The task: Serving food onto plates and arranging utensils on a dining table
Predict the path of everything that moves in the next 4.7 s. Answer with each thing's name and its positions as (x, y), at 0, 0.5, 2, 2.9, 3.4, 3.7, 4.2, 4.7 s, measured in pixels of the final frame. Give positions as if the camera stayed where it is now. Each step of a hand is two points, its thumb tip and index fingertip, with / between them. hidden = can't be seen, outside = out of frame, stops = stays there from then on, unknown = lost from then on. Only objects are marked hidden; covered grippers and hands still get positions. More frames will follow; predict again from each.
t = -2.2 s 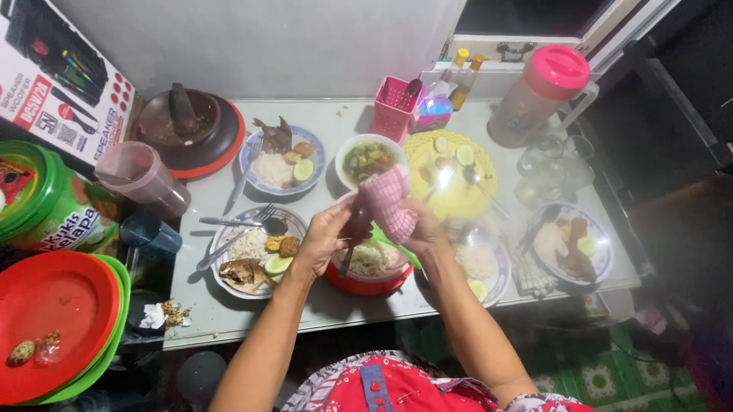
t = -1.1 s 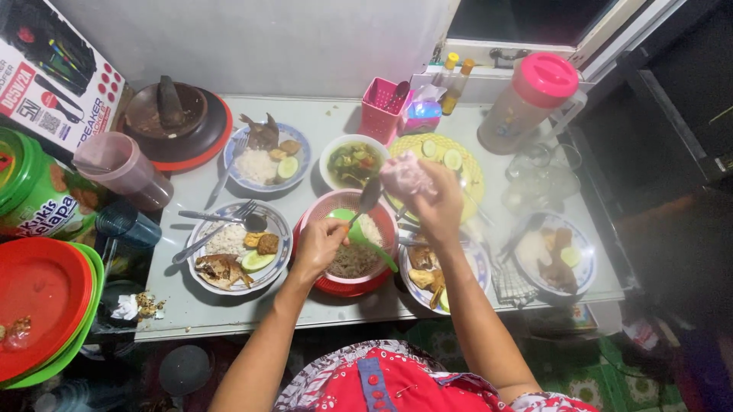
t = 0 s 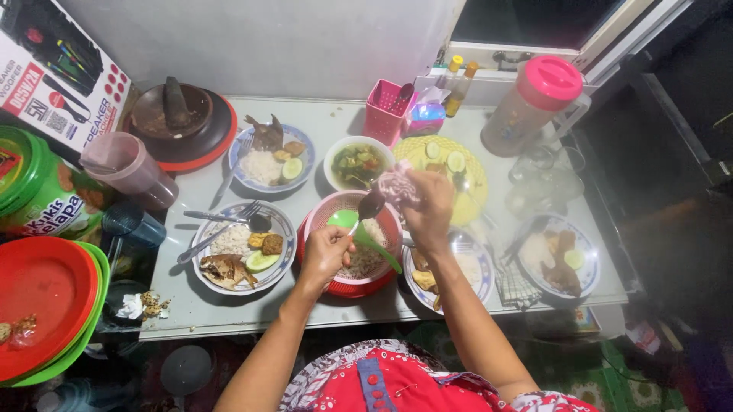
pink checkered cloth: (396, 187) (383, 188) (370, 195) (372, 193) (377, 191) (356, 200) (333, 210) (320, 206)
metal spoon: (359, 220) (350, 218) (345, 228) (338, 219) (340, 224) (339, 231) (315, 234) (309, 231)
left hand: (349, 238)/(352, 233) (338, 233)/(344, 241) (341, 238)/(345, 241) (328, 240)/(330, 232) (333, 242)/(334, 235) (336, 241)/(338, 240) (323, 244)/(327, 238) (317, 240)/(320, 239)
right hand: (400, 198)/(405, 176) (390, 197)/(391, 179) (378, 209)/(374, 188) (381, 203)/(375, 186) (389, 198)/(382, 180) (359, 204)/(348, 193) (340, 211)/(329, 203) (327, 208)/(328, 200)

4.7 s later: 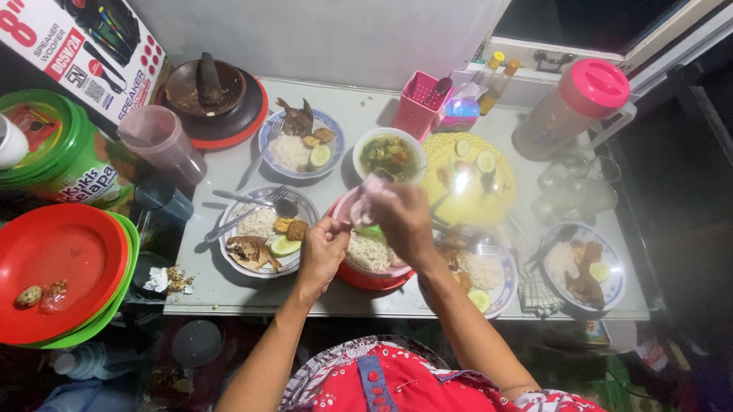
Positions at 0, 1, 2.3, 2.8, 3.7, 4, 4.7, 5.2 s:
pink checkered cloth: (362, 201) (352, 185) (306, 120) (316, 123) (423, 184) (483, 222) (515, 248) (552, 246)
metal spoon: (342, 224) (332, 213) (269, 149) (275, 144) (274, 132) stops
left hand: (347, 234)/(350, 233) (331, 223)/(327, 223) (257, 161)/(261, 155) (261, 153)/(262, 148) (333, 194)/(338, 185) (374, 209)/(380, 200) (510, 251)/(504, 233) (559, 242)/(538, 232)
right hand: (368, 205)/(371, 196) (359, 194)/(355, 173) (301, 121)/(311, 107) (310, 123)/(322, 110) (421, 178)/(431, 174) (489, 216)/(495, 212) (529, 242)/(532, 251) (545, 255)/(563, 246)

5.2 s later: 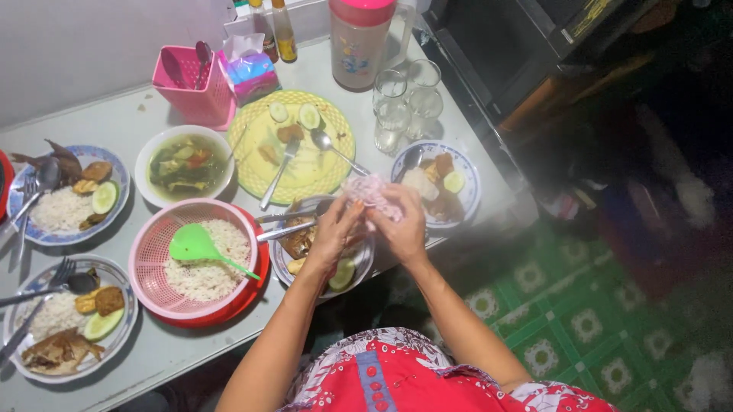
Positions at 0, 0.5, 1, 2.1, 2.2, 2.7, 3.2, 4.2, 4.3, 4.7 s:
pink checkered cloth: (370, 199) (361, 206) (357, 208) (346, 225) (353, 225) (404, 203) (464, 170) (479, 136) (478, 134) (474, 139)
left hand: (364, 198)/(357, 188) (341, 213)/(335, 204) (346, 228)/(319, 161) (321, 240)/(318, 192) (323, 227)/(322, 194) (374, 169)/(370, 166) (446, 152)/(436, 128) (455, 137)/(465, 115) (456, 131)/(466, 111) (457, 140)/(462, 126)
right hand: (368, 212)/(383, 192) (370, 208)/(385, 180) (367, 223)/(383, 193) (358, 234)/(379, 196) (365, 232)/(384, 195) (413, 203)/(431, 177) (491, 174)/(498, 163) (488, 155)/(504, 143) (486, 154)/(502, 142) (493, 158)/(508, 147)

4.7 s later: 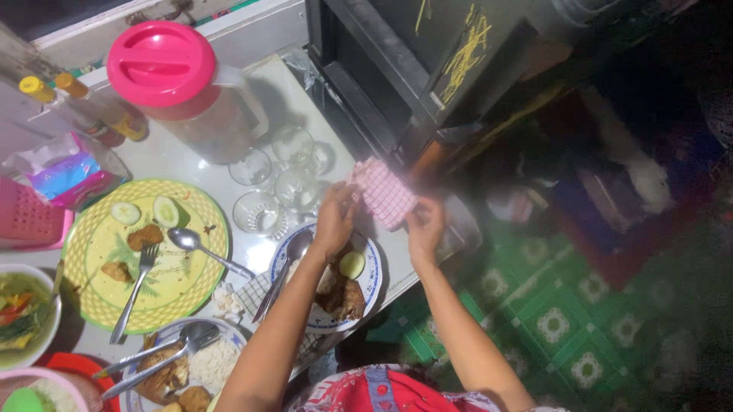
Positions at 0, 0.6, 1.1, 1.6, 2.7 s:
left hand: (356, 206)/(360, 188) (275, 269)/(272, 249) (274, 280)/(271, 260) (274, 278)/(270, 261) (230, 283)/(229, 267)
right hand: (407, 213)/(423, 199) (382, 241)/(392, 221) (374, 248)/(385, 227) (367, 258)/(377, 234) (360, 242)/(364, 218)

